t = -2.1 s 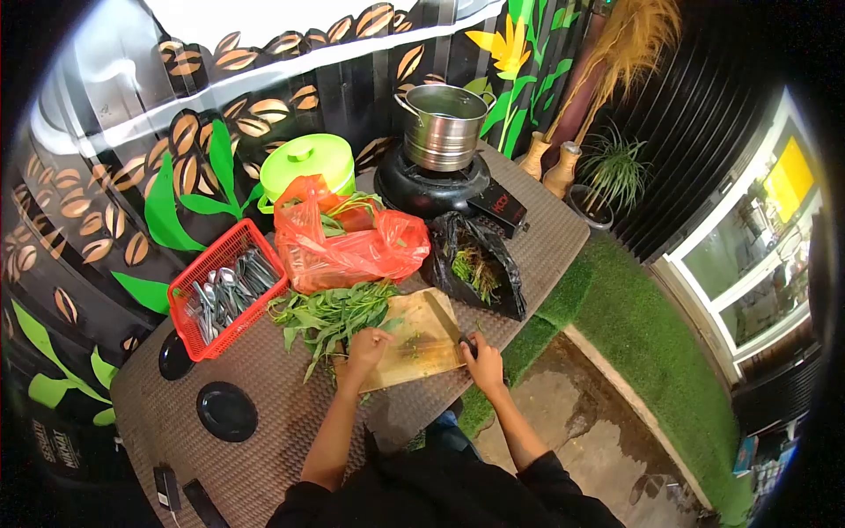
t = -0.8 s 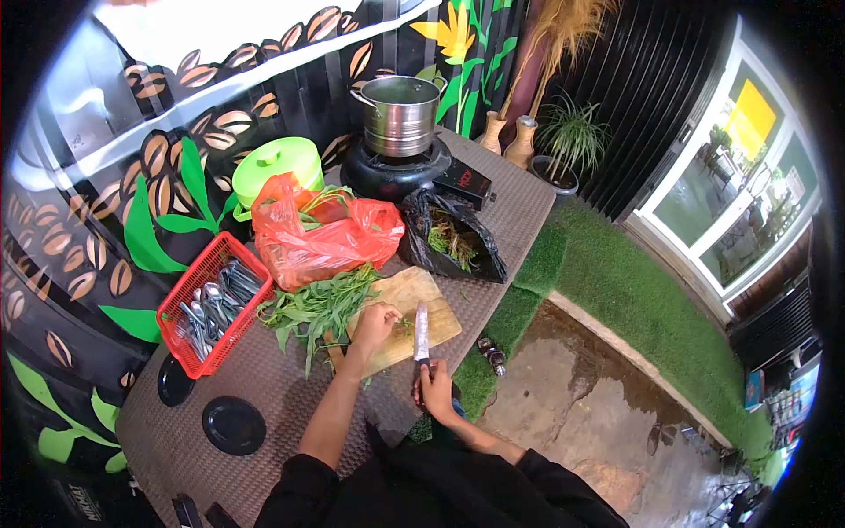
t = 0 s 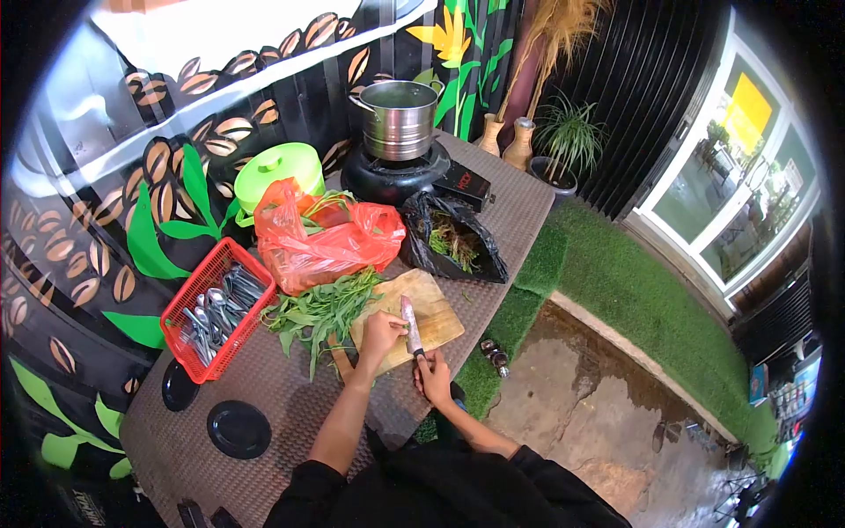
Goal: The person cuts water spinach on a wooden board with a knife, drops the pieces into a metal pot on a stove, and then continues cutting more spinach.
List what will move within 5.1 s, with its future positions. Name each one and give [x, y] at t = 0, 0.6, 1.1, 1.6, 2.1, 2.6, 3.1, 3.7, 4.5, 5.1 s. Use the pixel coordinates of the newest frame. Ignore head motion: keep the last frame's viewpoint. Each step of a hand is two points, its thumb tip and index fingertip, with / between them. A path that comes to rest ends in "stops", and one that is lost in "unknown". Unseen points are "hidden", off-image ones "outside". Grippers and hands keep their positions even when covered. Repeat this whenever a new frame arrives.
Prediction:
large black-handled knife: [412, 333] [433, 249] [437, 83] [415, 87] [416, 85] [421, 89] [442, 105] [410, 298] [412, 318] [395, 315]
handful of chopped spinach pieces: [403, 327] [420, 240] [423, 80] [408, 98] [413, 101] [413, 101] hidden hidden hidden hidden
left hand: [404, 327]/[406, 317] [420, 241]/[419, 231] [418, 73]/[419, 72] [405, 87]/[402, 80] [400, 90]/[401, 88] [402, 95]/[411, 90] [394, 122]/[403, 116] [358, 304]/[357, 298] [361, 296]/[360, 286] [347, 281]/[344, 274]
right hand: [420, 353]/[423, 355] [448, 263]/[446, 274] [445, 83]/[445, 90] [422, 89]/[426, 94] [423, 89]/[428, 94] [429, 94]/[434, 99] [453, 125]/[451, 128] [423, 318]/[423, 322] [426, 338]/[429, 340] [404, 330]/[409, 329]

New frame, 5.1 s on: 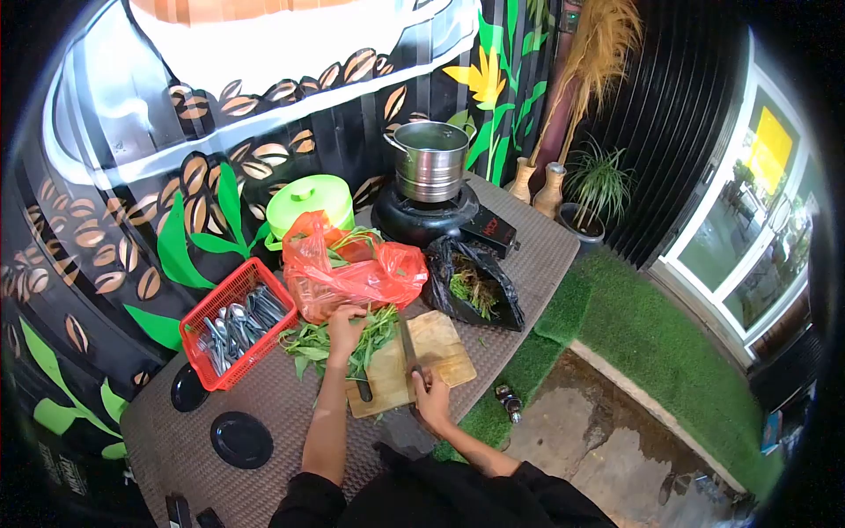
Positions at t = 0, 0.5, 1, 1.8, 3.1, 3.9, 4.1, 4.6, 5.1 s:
large black-handled knife: [409, 354] [386, 353] [385, 359] [458, 312] [486, 327] [451, 338] [455, 337] [455, 341] [460, 325]
leafy water spinach stalk: [363, 335] [353, 341] [348, 330] [433, 353] [435, 355] [435, 377] [438, 376] [439, 378] [426, 382]
left hand: [367, 316]/[364, 309] [359, 313]/[360, 310] [351, 276]/[349, 263] [426, 303]/[429, 298] [447, 322]/[450, 316] [445, 334]/[452, 330] [444, 335]/[449, 330] [445, 336]/[449, 332] [433, 344]/[436, 343]
right hand: [416, 369]/[421, 369] [400, 370]/[407, 369] [401, 368]/[410, 364] [447, 353]/[461, 347] [499, 341]/[487, 344] [461, 361]/[456, 346] [463, 361]/[458, 346] [461, 361]/[461, 345] [470, 347]/[470, 332]

